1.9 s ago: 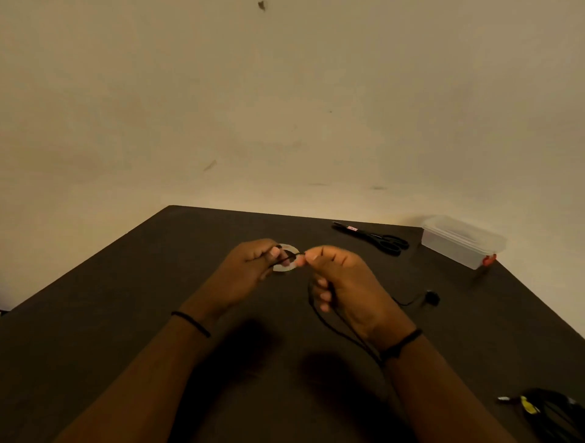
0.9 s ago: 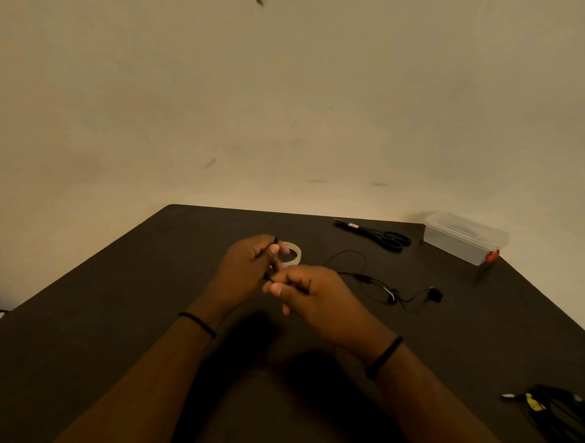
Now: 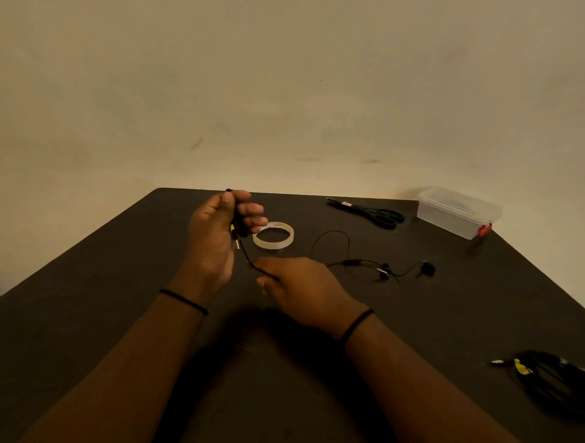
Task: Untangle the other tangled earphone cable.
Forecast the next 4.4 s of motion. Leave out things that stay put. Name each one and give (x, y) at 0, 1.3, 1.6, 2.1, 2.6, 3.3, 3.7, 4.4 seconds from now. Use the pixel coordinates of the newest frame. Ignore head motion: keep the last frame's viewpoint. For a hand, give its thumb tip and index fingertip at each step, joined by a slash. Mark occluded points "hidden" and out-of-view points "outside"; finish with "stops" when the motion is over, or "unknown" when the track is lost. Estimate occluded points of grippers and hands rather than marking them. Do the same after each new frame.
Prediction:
black wired earphones: (240, 225) (242, 224) (274, 251) (271, 234) (261, 234) (274, 263) (263, 277) (288, 274)
left hand: (228, 194)/(249, 198) (236, 196)/(255, 201) (273, 226)/(278, 252) (263, 201)/(269, 221) (255, 200)/(273, 210) (285, 215)/(284, 269) (283, 228)/(278, 267) (285, 254)/(292, 262)
right hand: (260, 275)/(248, 264) (256, 276)/(250, 269) (275, 255)/(273, 253) (301, 235)/(292, 229) (266, 264)/(264, 258) (279, 259)/(277, 236) (278, 260)/(276, 262) (296, 255)/(296, 264)

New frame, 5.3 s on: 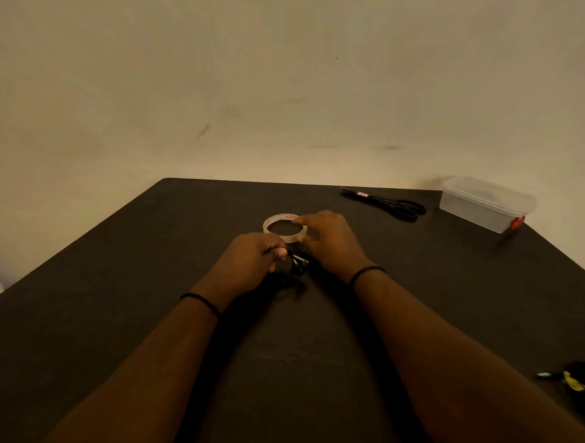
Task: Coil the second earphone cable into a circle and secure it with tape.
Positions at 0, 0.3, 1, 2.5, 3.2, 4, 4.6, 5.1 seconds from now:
black wired earphones: (291, 263) (274, 242) (268, 220) (248, 215) (247, 214) (295, 238) (295, 234) (289, 229)
roll of clear tape: (285, 227) (286, 221) (295, 263) (284, 253) (284, 254) (306, 266) (304, 261) (292, 249)
left hand: (282, 247)/(285, 258) (265, 222)/(270, 232) (261, 209)/(274, 216) (246, 211)/(260, 212) (243, 210)/(258, 212) (280, 222)/(286, 235) (282, 213)/(287, 228) (275, 206)/(272, 214)
right hand: (300, 235)/(295, 224) (292, 222)/(293, 226) (292, 247)/(271, 240) (300, 246)/(285, 255) (297, 244)/(279, 255) (311, 240)/(307, 259) (310, 251)/(301, 257) (303, 235)/(306, 241)

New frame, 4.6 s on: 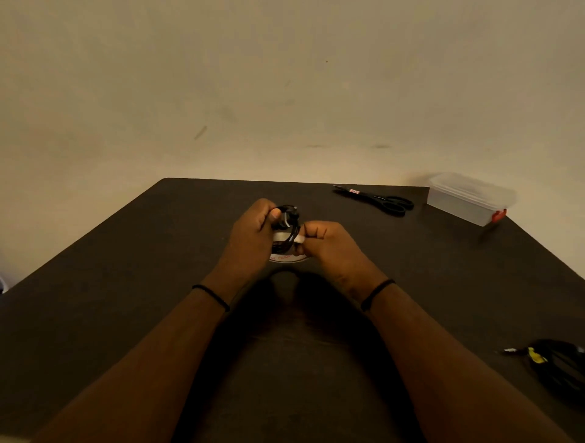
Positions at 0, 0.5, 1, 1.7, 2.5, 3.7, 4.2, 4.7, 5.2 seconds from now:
black wired earphones: (286, 227) (281, 223) (289, 229) (288, 230) (276, 224) (244, 209) (240, 210) (245, 212) (225, 206)
roll of clear tape: (288, 247) (282, 237) (286, 241) (286, 242) (279, 236) (266, 233) (261, 232) (261, 234) (251, 225)
black scissors: (376, 200) (376, 200) (376, 200) (376, 200) (376, 200) (376, 200) (376, 200) (370, 198) (367, 209)
left hand: (274, 208)/(279, 222) (267, 202)/(265, 209) (281, 208)/(274, 215) (278, 208)/(274, 216) (265, 203)/(265, 211) (235, 205)/(250, 203) (232, 206)/(248, 208) (234, 199)/(247, 202) (216, 203)/(234, 201)
right hand: (301, 243)/(292, 248) (294, 228)/(297, 234) (300, 238)/(300, 244) (300, 238)/(305, 250) (309, 229)/(301, 237) (318, 235)/(319, 233) (324, 244)/(323, 241) (388, 201)/(387, 196) (376, 218)/(390, 217)

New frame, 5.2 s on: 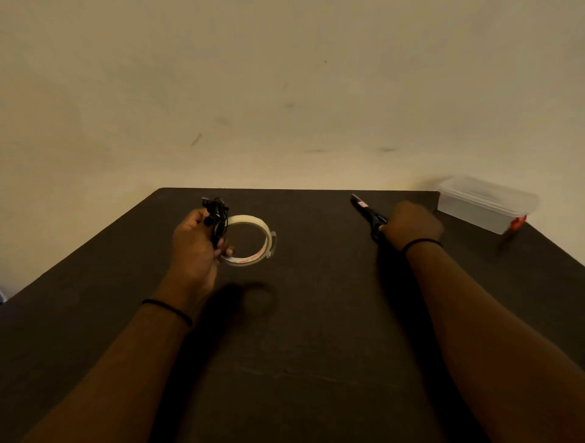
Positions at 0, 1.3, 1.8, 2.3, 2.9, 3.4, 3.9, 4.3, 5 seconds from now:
black wired earphones: (217, 220) (199, 217) (204, 217) (206, 219) (200, 220) (193, 218) (197, 210) (213, 210) (274, 251)
roll of clear tape: (246, 240) (222, 237) (227, 237) (228, 240) (225, 243) (223, 237) (231, 232) (243, 235) (263, 263)
black scissors: (373, 218) (271, 296) (271, 297) (279, 297) (294, 294) (335, 264) (318, 270) (324, 276) (324, 276)
left hand: (207, 217)/(227, 215) (184, 217)/(199, 210) (191, 215)/(207, 212) (193, 215)/(209, 215) (189, 216)/(205, 217) (185, 216)/(201, 211) (191, 202)/(205, 210) (203, 198)/(220, 210) (264, 228)/(260, 236)
right hand: (382, 227)/(397, 225) (299, 260)/(295, 314) (294, 260)/(294, 311) (287, 262)/(279, 290) (289, 262)/(286, 290) (336, 268)/(353, 273) (331, 236)/(332, 246) (281, 242)/(284, 254) (312, 238)/(320, 243)

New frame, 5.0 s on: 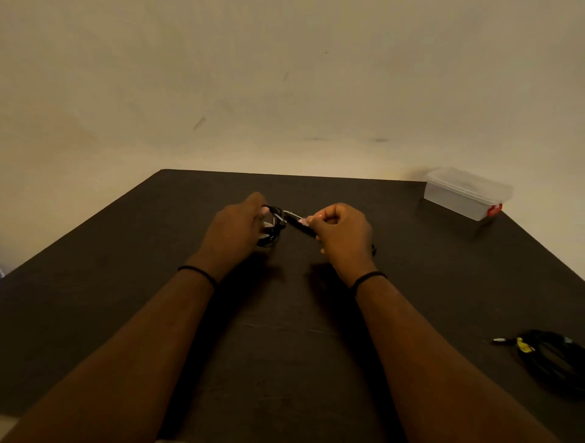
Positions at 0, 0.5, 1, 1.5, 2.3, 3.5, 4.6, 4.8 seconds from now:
black wired earphones: (272, 226) (279, 231) (281, 235) (281, 237) (283, 232) (284, 231) (281, 224) (281, 225)
roll of clear tape: (263, 233) (259, 248) stops
left hand: (264, 204)/(260, 212) (276, 209)/(276, 214) (278, 208)/(279, 216) (275, 208)/(278, 223) (279, 214)/(280, 217) (285, 215)/(280, 217) (275, 203)/(275, 204) (282, 205)/(284, 209)
right hand: (308, 215)/(314, 220) (284, 221)/(289, 221) (285, 216)/(291, 214) (286, 214)/(291, 215) (293, 213)/(298, 212) (294, 212)/(300, 215) (285, 213)/(292, 213) (289, 212)/(295, 211)

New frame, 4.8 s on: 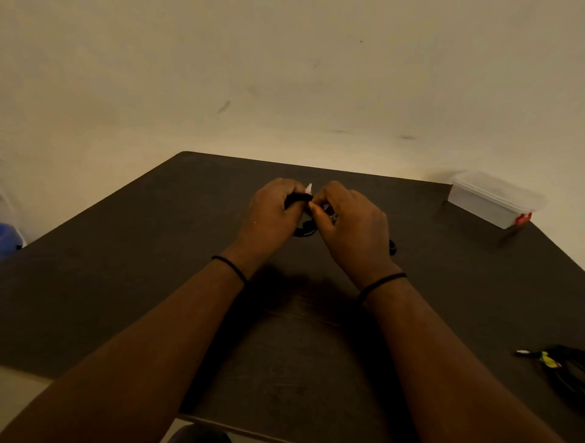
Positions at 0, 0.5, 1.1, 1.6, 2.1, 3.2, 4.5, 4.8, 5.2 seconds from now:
black wired earphones: (303, 216) (301, 215) (304, 213) (298, 223) (303, 227) (311, 226) (306, 240) (305, 242) (306, 245)
left hand: (306, 195)/(308, 199) (310, 199)/(313, 186) (309, 192)/(298, 184) (304, 189)/(308, 212) (307, 209)/(307, 213) (313, 212)/(304, 212) (307, 221)/(317, 218) (306, 224)/(315, 222) (309, 227)/(317, 220)
right hand: (313, 203)/(320, 203) (314, 201)/(321, 199) (319, 202)/(325, 199) (313, 204)/(316, 206) (314, 208)/(319, 208) (321, 211)/(317, 212) (315, 218)/(318, 223) (309, 227)/(314, 217) (312, 221)/(314, 226)

